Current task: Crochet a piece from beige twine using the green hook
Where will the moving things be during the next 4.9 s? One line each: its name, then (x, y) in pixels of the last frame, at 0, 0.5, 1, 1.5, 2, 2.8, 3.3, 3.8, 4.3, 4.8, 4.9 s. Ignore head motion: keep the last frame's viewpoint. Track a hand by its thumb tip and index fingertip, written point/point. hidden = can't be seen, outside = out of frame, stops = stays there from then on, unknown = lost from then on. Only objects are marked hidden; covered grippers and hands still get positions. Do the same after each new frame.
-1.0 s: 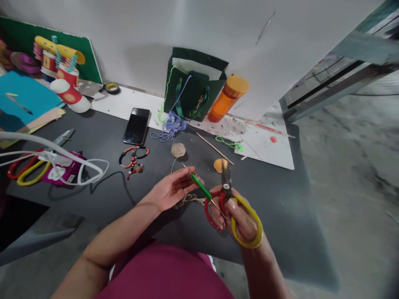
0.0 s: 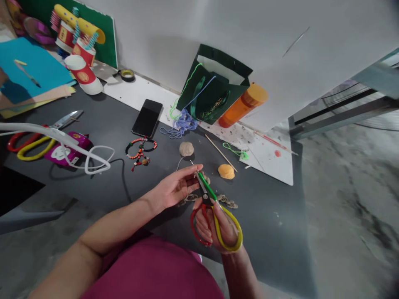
scissors with red and yellow handles: (210, 208) (206, 206) (208, 204) (216, 205) (254, 172) (262, 172) stops
green crochet hook: (208, 186) (194, 188) (195, 193) (197, 199) (197, 195) (196, 185) (212, 176) (217, 181) (220, 180) (215, 183) (221, 182)
beige crocheted twine strip: (192, 198) (195, 197) (188, 198) (190, 198) (216, 201) (189, 196) (198, 197) stops
left hand: (196, 172)/(197, 168) (197, 169)/(203, 167) (206, 174)/(205, 175) (210, 177)/(205, 178) (206, 174)/(203, 175) (204, 169)/(200, 170) (202, 167)/(204, 168) stops
right hand: (212, 199)/(194, 209) (200, 199)/(195, 211) (200, 198)/(196, 202) (211, 201)/(200, 204) (250, 174)/(254, 168) (187, 189)/(192, 197) (209, 177)/(204, 190) (202, 178)/(202, 179) (205, 176)/(203, 179) (199, 179)/(198, 179) (203, 177)/(201, 179)

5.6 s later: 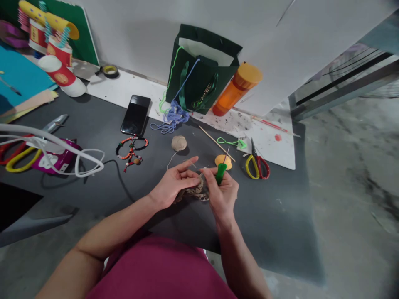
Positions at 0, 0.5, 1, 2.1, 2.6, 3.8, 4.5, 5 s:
green crochet hook: (221, 173) (220, 172) (223, 172) (225, 175) (228, 175) (226, 178) (218, 179) (214, 178)
left hand: (203, 180)/(200, 159) (204, 183)/(204, 163) (202, 185)/(204, 163) (205, 175)/(197, 179) (203, 173)/(196, 179) (205, 178)/(199, 183) (204, 181)/(195, 183) (198, 177)/(195, 182)
right hand: (203, 168)/(200, 173) (205, 168)/(199, 174) (208, 168)/(202, 175) (207, 170)/(205, 175) (210, 170)/(207, 176) (203, 175)/(202, 181) (202, 175)/(194, 172) (201, 176)/(198, 179)

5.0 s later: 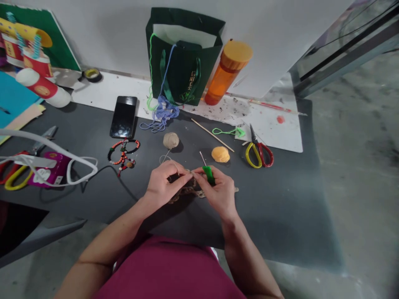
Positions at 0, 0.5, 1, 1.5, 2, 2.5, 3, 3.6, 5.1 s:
green crochet hook: (208, 174) (209, 175) (210, 173) (212, 173) (211, 183) (209, 175) (211, 176) (209, 175) (211, 170)
left hand: (191, 175)/(188, 180) (195, 173)/(185, 180) (197, 175)/(185, 181) (195, 172)/(185, 179) (192, 173)/(185, 179) (193, 174)/(185, 177) (193, 175)/(184, 179) (190, 173)/(187, 177) (195, 168)/(194, 166)

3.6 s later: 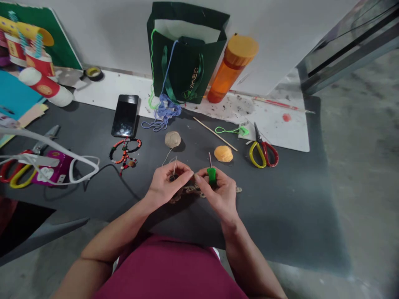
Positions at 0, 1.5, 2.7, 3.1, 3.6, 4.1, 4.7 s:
green crochet hook: (212, 175) (214, 170) (208, 168) (207, 167) (213, 171) (208, 169) (205, 169)
beige crocheted twine strip: (191, 189) (190, 190) (189, 188) (188, 187) (190, 187) (190, 188) (180, 195)
left hand: (192, 173)/(189, 177) (197, 168)/(196, 166) (193, 162)/(186, 165) (193, 165)/(184, 164) (195, 172)/(187, 169) (195, 175)/(188, 171) (197, 180)/(191, 181)
right hand: (195, 175)/(195, 180) (195, 168)/(194, 172) (192, 166)/(192, 170) (190, 168)/(191, 172) (191, 173)/(193, 175) (187, 177)/(190, 174) (190, 183)/(195, 184)

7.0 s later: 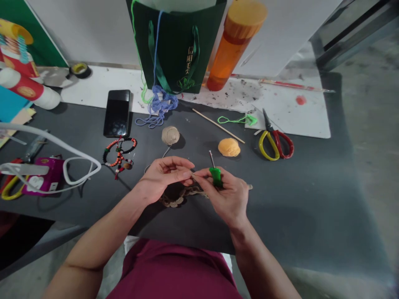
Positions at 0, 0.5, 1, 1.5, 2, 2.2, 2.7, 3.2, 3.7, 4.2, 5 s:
green crochet hook: (216, 176) (199, 159) (193, 155) stops
left hand: (194, 175)/(191, 168) (193, 173)/(187, 163) (195, 172)/(188, 162) (190, 171)/(194, 168) (186, 163)/(186, 149) (181, 161)/(185, 152) (188, 168)/(185, 156) (191, 168)/(184, 153) (191, 172)/(189, 166) (194, 173)/(190, 161) (192, 172)/(195, 170)
right hand: (194, 174)/(192, 176) (203, 162)/(198, 156) (190, 175)/(193, 177) (193, 172)/(192, 174) (196, 170)/(197, 175) (197, 171)/(197, 176) (193, 174)/(195, 179) (195, 172)/(193, 178) (197, 171)/(195, 178) (200, 168)/(205, 175) (185, 178)/(188, 174)

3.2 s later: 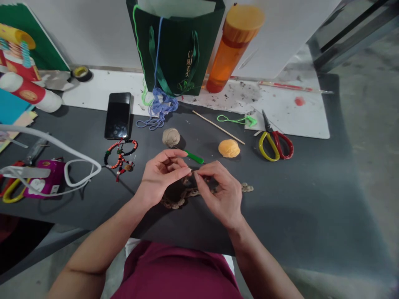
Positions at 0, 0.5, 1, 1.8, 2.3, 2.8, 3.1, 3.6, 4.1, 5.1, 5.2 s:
left hand: (192, 170)/(185, 155) (192, 174)/(190, 167) (195, 175)/(191, 163) (193, 174)/(196, 172) (202, 177)/(197, 170) (203, 177)/(191, 180) (201, 174)/(189, 177) (201, 177)/(191, 180) (191, 173)/(191, 178) (197, 178)/(191, 183) (197, 178)/(190, 184)
right hand: (197, 174)/(194, 179) (198, 172)/(196, 180) (201, 169)/(206, 176) (186, 179)/(189, 176) (192, 171)/(195, 173) (200, 174)/(203, 167) (207, 166)/(204, 162) (196, 172)/(199, 177) (193, 170)/(197, 176) (194, 175)/(191, 173) (194, 176)/(189, 172)

